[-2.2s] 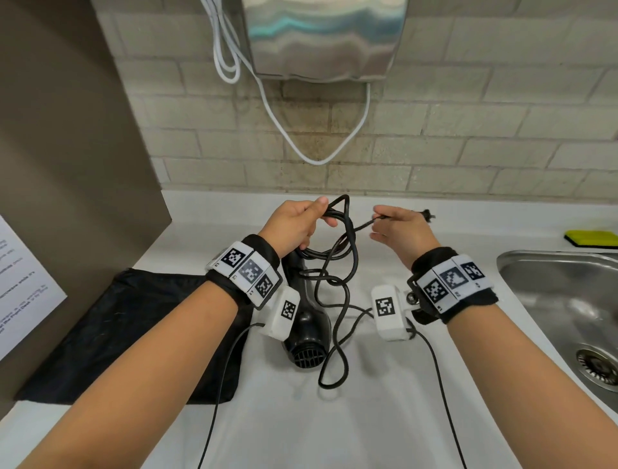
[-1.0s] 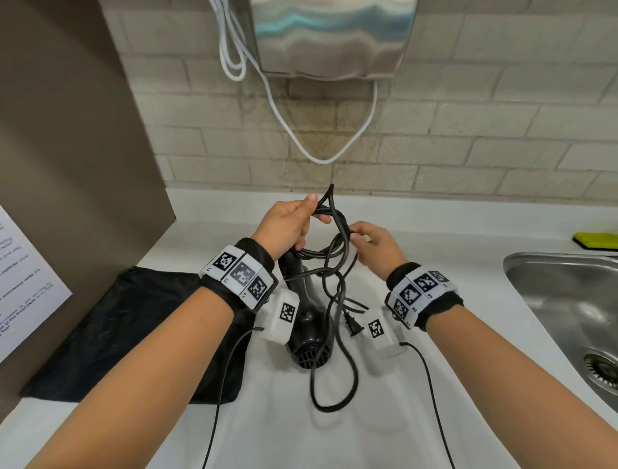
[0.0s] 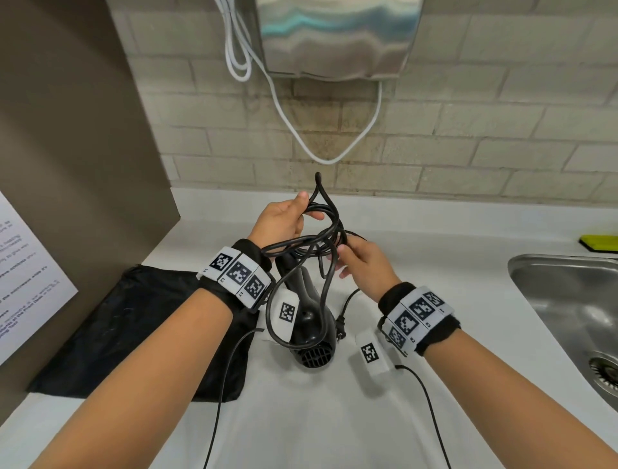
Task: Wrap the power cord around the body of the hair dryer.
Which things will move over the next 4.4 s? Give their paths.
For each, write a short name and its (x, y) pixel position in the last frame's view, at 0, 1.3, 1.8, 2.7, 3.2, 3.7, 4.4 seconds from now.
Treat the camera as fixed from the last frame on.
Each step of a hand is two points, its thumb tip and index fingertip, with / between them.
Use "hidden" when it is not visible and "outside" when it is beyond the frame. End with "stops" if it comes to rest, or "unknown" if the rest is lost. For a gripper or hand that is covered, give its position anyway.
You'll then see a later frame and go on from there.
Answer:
black hair dryer with power cord: (310, 315) (315, 315) (318, 316) (306, 313) (316, 313) (318, 312) (323, 313)
left hand: (304, 189)/(321, 217) (317, 189)/(334, 218) (331, 195)/(348, 222) (282, 196)/(304, 216) (313, 193)/(331, 216) (305, 190)/(326, 216) (319, 200)/(329, 215)
right hand: (339, 247)/(325, 249) (322, 237)/(341, 215) (329, 226)/(340, 211) (392, 279)/(386, 284) (347, 239)/(336, 238) (384, 256)/(398, 252) (353, 218)/(347, 213)

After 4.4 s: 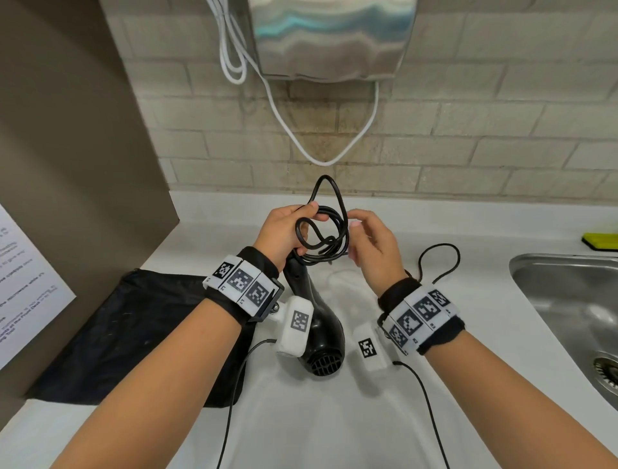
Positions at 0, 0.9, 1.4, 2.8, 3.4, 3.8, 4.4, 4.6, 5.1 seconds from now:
left hand: (314, 203)/(325, 217) (316, 217)/(324, 216) (313, 220)/(322, 219) (322, 195)/(320, 225) (321, 196)/(318, 226) (333, 200)/(322, 226) (335, 217)/(322, 237) (328, 226)/(333, 236) (319, 219)/(307, 233)
right hand: (349, 221)/(343, 216) (328, 253)/(325, 236) (348, 246)/(330, 229) (333, 216)/(338, 176) (324, 235)/(337, 226) (316, 236)/(326, 218) (308, 249)/(321, 223) (314, 247)/(315, 236) (335, 232)/(327, 233)

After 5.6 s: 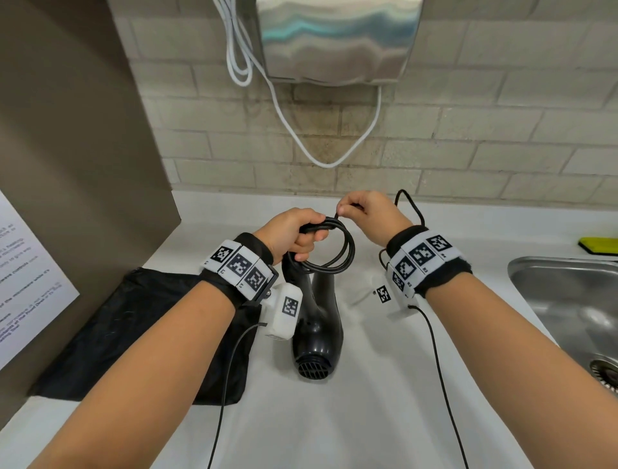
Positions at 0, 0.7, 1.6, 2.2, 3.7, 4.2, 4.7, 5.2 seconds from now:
left hand: (320, 216)/(319, 237) (321, 200)/(323, 222) (313, 187)/(329, 213) (313, 193)/(317, 217) (315, 202)/(322, 216) (324, 196)/(330, 218) stops
right hand: (337, 207)/(336, 213) (335, 204)/(334, 211) (344, 201)/(342, 219) (336, 206)/(333, 214) (322, 241)/(308, 226) (331, 249)/(329, 256) (330, 264)/(317, 260) (394, 302)/(391, 292)

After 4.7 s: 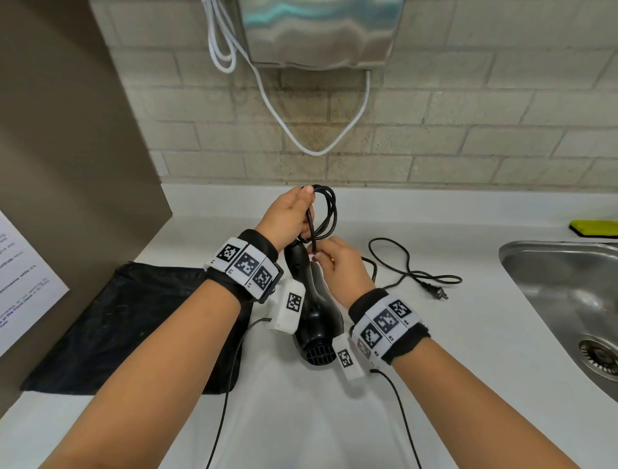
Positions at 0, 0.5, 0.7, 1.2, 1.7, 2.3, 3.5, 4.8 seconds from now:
left hand: (308, 187)/(314, 205) (308, 187)/(314, 206) (314, 186)/(318, 206) (310, 184)/(319, 205) (318, 182)/(328, 206) (318, 181)/(330, 205) (314, 182)/(326, 207) (311, 186)/(322, 214)
right hand: (320, 252)/(307, 249) (385, 289)/(383, 279) (374, 301)/(373, 298) (386, 282)/(379, 267) (384, 297)/(386, 290) (386, 282)/(392, 252) (398, 240)/(381, 241) (340, 230)/(345, 226)

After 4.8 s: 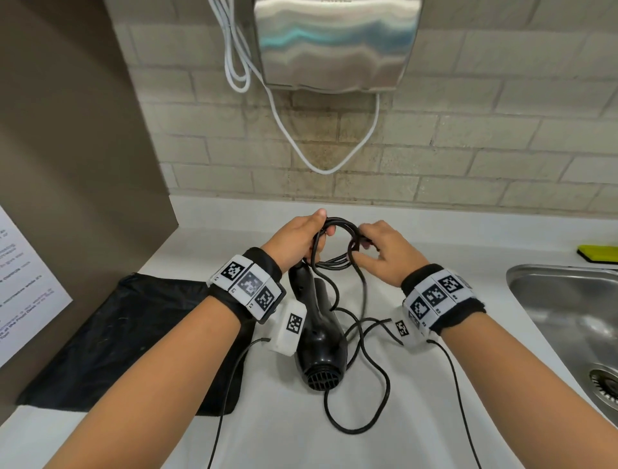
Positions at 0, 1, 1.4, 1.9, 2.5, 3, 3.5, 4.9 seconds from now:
left hand: (321, 207)/(331, 235) (282, 205)/(300, 230) (286, 204)/(304, 229) (290, 210)/(300, 229) (291, 213)/(293, 237) (277, 210)/(291, 231) (288, 207)/(296, 229) (298, 205)/(300, 228)
right hand: (348, 251)/(353, 246) (414, 325)/(413, 326) (323, 264)/(311, 234) (373, 235)/(367, 241) (412, 315)/(413, 315) (433, 321)/(432, 328) (341, 215)/(327, 222) (332, 253)/(325, 252)

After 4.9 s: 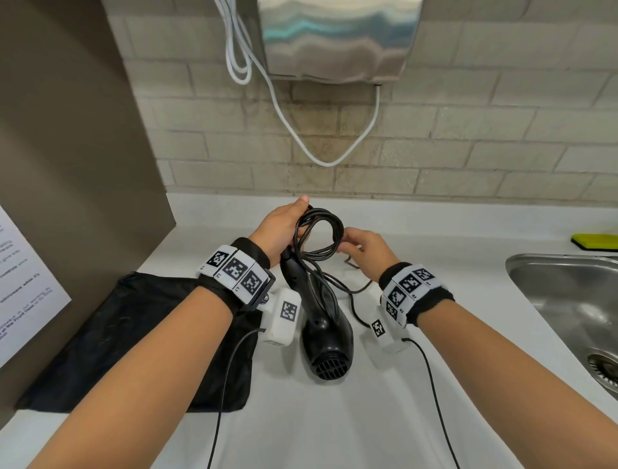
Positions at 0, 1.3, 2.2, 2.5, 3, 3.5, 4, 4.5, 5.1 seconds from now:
left hand: (305, 194)/(309, 217) (307, 197)/(319, 223) (324, 204)/(324, 217) (322, 207)/(313, 218) (331, 210)/(326, 218) (343, 207)/(347, 220) (335, 197)/(341, 226) (331, 193)/(331, 221) (333, 198)/(333, 220)
right hand: (338, 244)/(331, 243) (370, 238)/(363, 246) (339, 251)/(330, 244) (350, 237)/(345, 245) (356, 226)/(345, 233) (355, 201)/(359, 207) (353, 194)/(352, 204) (342, 222)/(339, 228) (358, 249)/(370, 250)

